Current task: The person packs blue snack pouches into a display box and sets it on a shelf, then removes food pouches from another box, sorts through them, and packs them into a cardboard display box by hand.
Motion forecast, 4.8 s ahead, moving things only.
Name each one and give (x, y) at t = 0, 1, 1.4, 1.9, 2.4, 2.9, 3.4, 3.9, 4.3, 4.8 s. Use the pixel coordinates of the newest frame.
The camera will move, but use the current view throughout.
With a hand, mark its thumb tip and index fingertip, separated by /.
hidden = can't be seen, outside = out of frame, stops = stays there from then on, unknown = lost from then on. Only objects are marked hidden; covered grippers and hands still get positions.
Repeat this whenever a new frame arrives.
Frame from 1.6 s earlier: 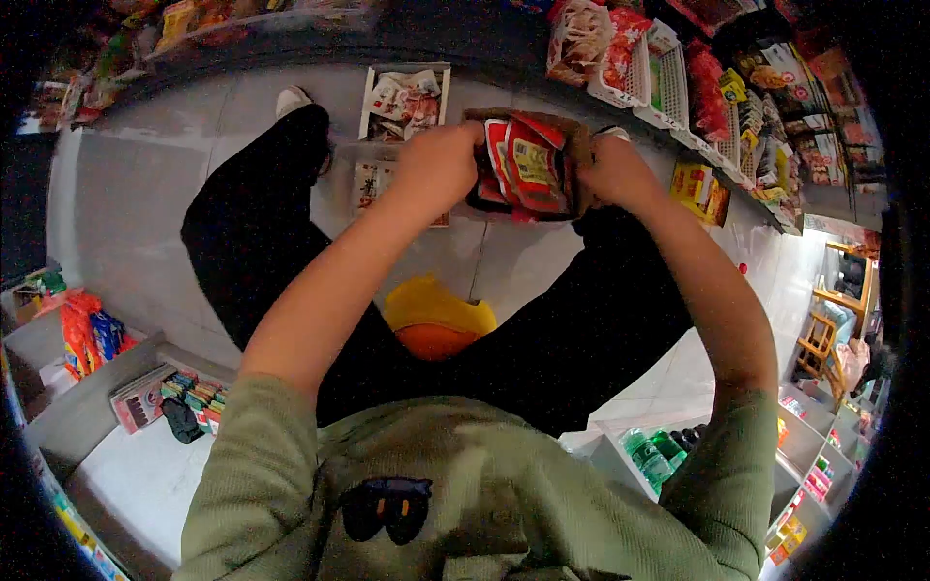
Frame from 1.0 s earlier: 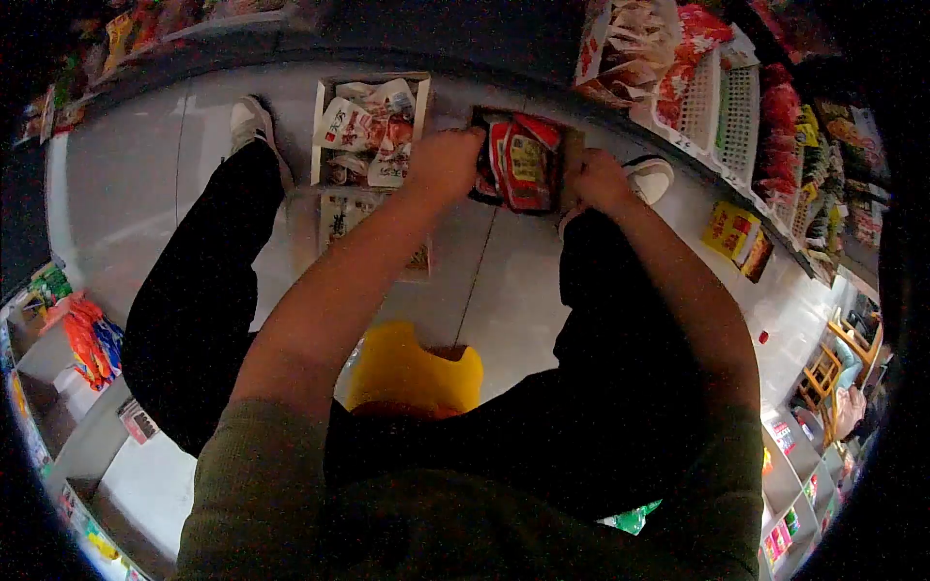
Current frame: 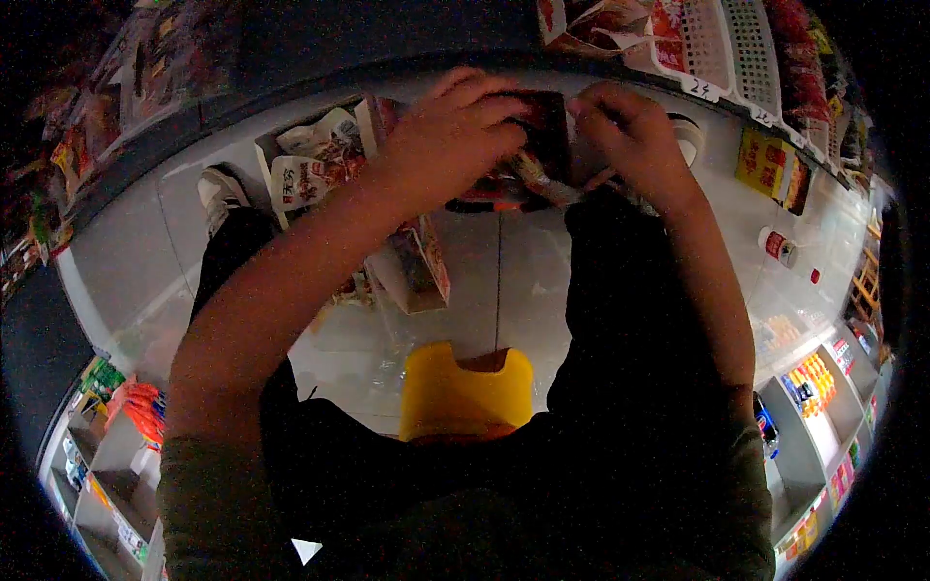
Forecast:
bunch of red food pouches: (516, 163) (398, 11) (390, 5) stops
bunch of red food pouches: hidden hidden hidden hidden (488, 141) (490, 126) (470, 84) (470, 38) (476, 10) (478, 8)
left hand: (500, 152)/(510, 138) (371, 25)/(345, 12) (457, 190)/(461, 172) (453, 198)/(453, 184) (437, 121)/(435, 112) (472, 92)/(459, 80) (430, 20)/(418, 14) (451, 31)/(444, 28) (457, 7)/(429, 5) (451, 5)/(437, 22)
right hand: (580, 111)/(581, 117) (522, 121)/(517, 111) (512, 200)/(515, 175) (510, 134)/(517, 113) (529, 119)/(528, 107) (518, 106)/(519, 85) (495, 109)/(499, 88) (503, 43)/(489, 61) (487, 24)/(492, 29) (495, 59)/(523, 15)

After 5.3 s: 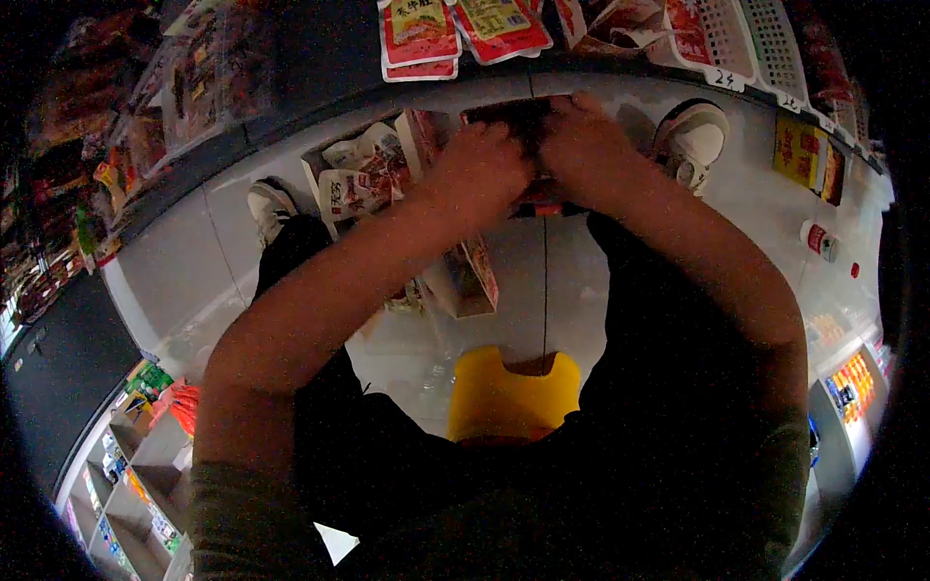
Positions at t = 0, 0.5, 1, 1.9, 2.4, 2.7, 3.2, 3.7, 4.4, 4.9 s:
bunch of red food pouches: hidden hidden (537, 135) (465, 18) (420, 19) (417, 29) stops
bunch of red food pouches: hidden hidden hidden hidden hidden hidden hidden (527, 149) (406, 11) (393, 4)
left hand: (512, 187)/(512, 170) (505, 187)/(506, 177) (515, 89)/(513, 79) (430, 21)/outside (374, 18)/(342, 2) (494, 138)/(493, 114) (480, 162)/(479, 150) (492, 138)/(477, 94) (368, 27)/outside (379, 23)/(352, 6)
right hand: (554, 163)/(556, 145) (569, 157)/(570, 146) (571, 68)/(561, 56) (501, 87)/(506, 93) (542, 143)/(535, 130) (525, 165)/(512, 149) (543, 164)/(538, 156) (559, 148)/(541, 130) (535, 111)/(517, 76) (529, 174)/(508, 130)

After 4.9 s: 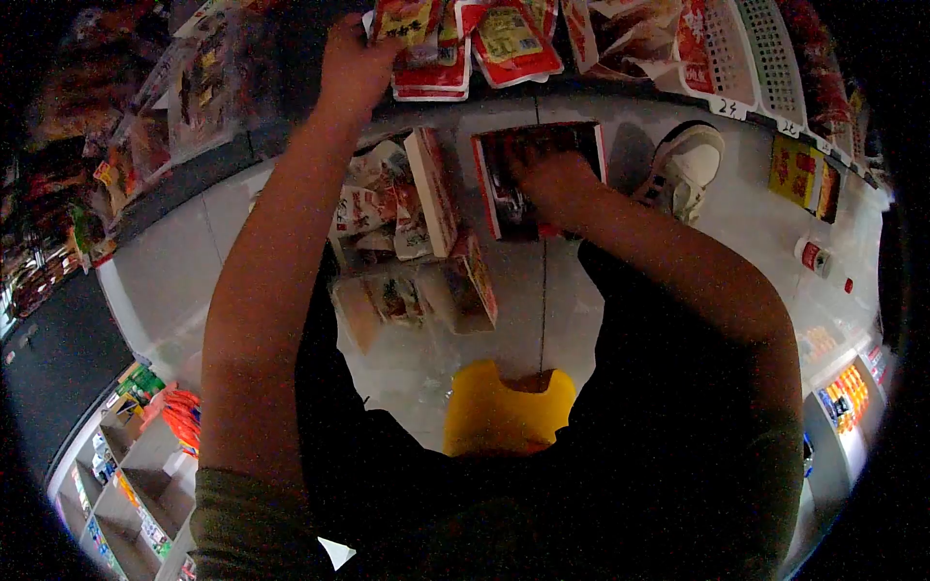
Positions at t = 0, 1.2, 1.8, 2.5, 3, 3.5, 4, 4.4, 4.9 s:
bunch of red food pouches: (407, 20) (381, 39) stops
bunch of red food pouches: hidden (530, 101) (506, 25) (538, 63) stops
left hand: (393, 39)/(365, 20) (523, 145)/(493, 96) (500, 12)/outside (510, 180)/(492, 143) (481, 182)/(477, 154) (475, 176)/(475, 149) (499, 167)/(511, 139) (514, 153)/(511, 143) (514, 146)/(515, 131)
right hand: (534, 196)/(514, 152) (576, 104)/(575, 88) (551, 81)/(540, 93) (533, 197)/(525, 174) (518, 220)/(506, 159) (523, 188)/(506, 166) (567, 163)/(570, 156) (569, 172)/(568, 161) (588, 163)/(577, 144)

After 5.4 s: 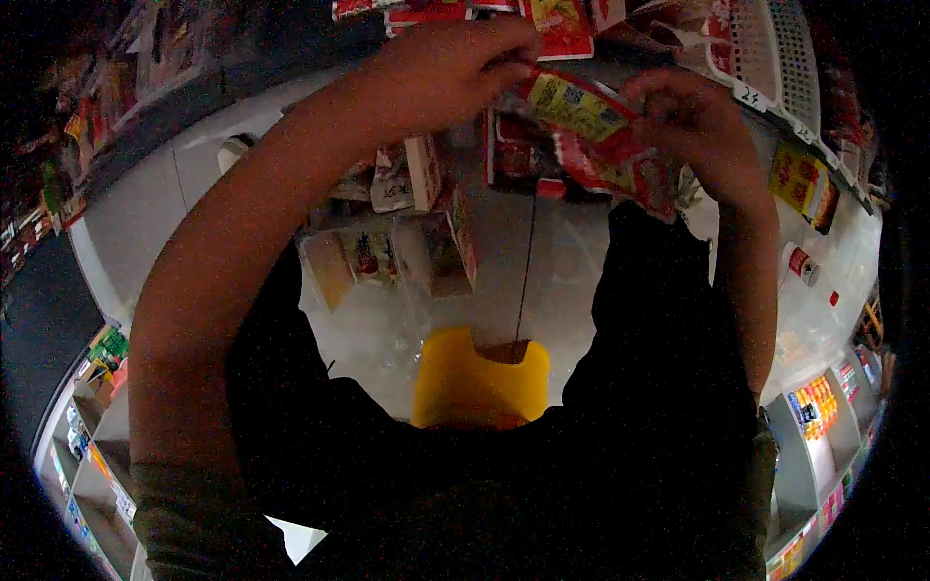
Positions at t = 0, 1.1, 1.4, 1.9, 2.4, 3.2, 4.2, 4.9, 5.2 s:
bunch of red food pouches: (593, 131) outside outside outside outside outside outside outside hidden
left hand: (518, 72)/(515, 57) outside outside (507, 142)/(482, 89) (476, 138)/(461, 90) (480, 137)/(463, 88) (479, 137)/(471, 90) (479, 8)/outside outside
right hand: (643, 128)/(632, 98) (565, 145)/(557, 127) (550, 159)/(538, 133) (517, 163)/(511, 118) (527, 183)/(509, 116) (557, 166)/(521, 106) (544, 153)/(547, 132) (628, 56)/outside (601, 124)/(578, 99)

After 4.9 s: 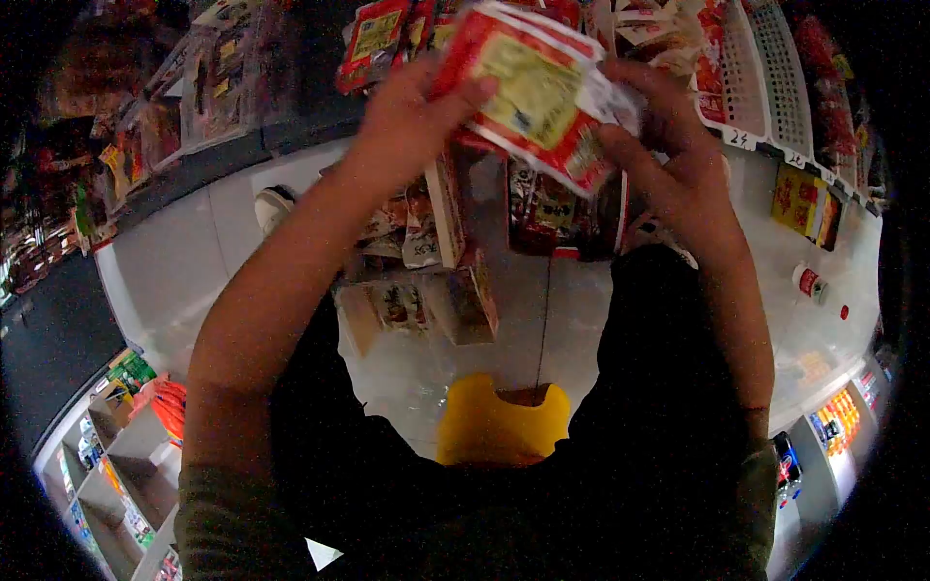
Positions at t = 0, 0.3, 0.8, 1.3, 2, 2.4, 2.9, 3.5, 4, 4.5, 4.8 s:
bunch of red food pouches: (529, 94) (378, 25) (363, 40) (350, 40) (350, 40) (350, 40) (350, 40) (350, 40) (350, 40) hidden hidden
bunch of red food pouches: hidden hidden hidden hidden (549, 193) (552, 192) (518, 154) (490, 115) (495, 114) (332, 29) (333, 40)
left hand: (493, 95)/(472, 75) (342, 37)/(336, 30) (321, 55)/(295, 38) (523, 189)/(499, 189) (514, 206)/(492, 197) (542, 204)/(537, 151) (479, 162)/(475, 138) (443, 107)/(448, 104) (458, 124)/(460, 121) (319, 53)/(315, 66) (323, 62)/(308, 68)
right hand: (617, 131)/(617, 74) (600, 189)/(580, 167) (551, 225)/(535, 178) (550, 228)/(538, 171) (576, 201)/(572, 191) (586, 167)/(575, 154) (585, 126)/(573, 118) (563, 133)/(547, 116) (564, 112)/(551, 121) (549, 164)/(547, 161) (578, 183)/(579, 174)

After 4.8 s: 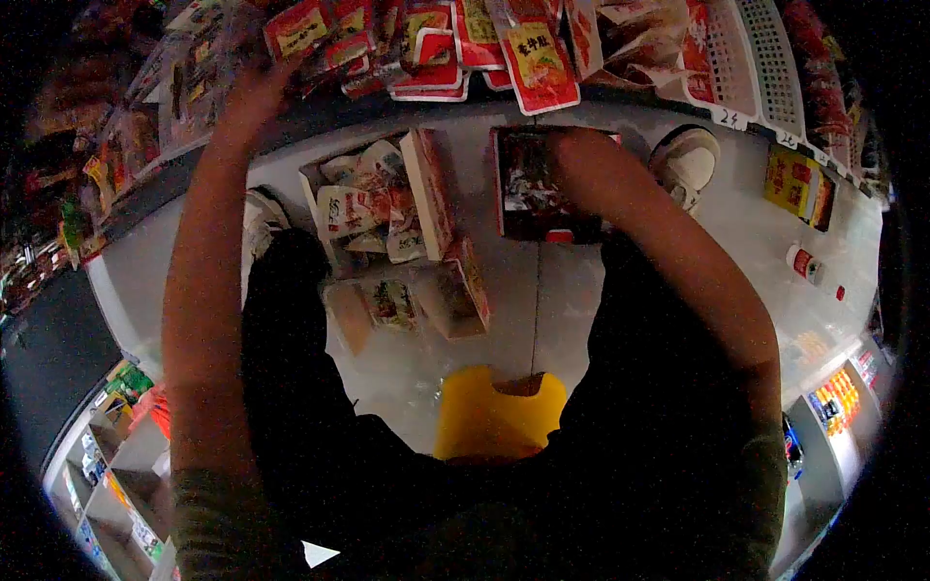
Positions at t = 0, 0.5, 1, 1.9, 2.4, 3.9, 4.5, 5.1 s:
bunch of red food pouches: hidden hidden hidden (527, 129) (464, 51) (364, 55) stops
left hand: (298, 58)/(283, 65) (501, 184)/(478, 179) (493, 193)/(479, 187) (517, 183)/(517, 162) (448, 89)/(447, 83) (513, 196)/(479, 198) (496, 199)/(472, 197) (500, 194)/(473, 193)
right hand: (564, 168)/(564, 159) (547, 186)/(541, 163) (544, 189)/(540, 173) (565, 104)/(547, 110) (535, 125)/(527, 122) (526, 188)/(514, 164) (526, 170)/(520, 157) (544, 184)/(545, 177)

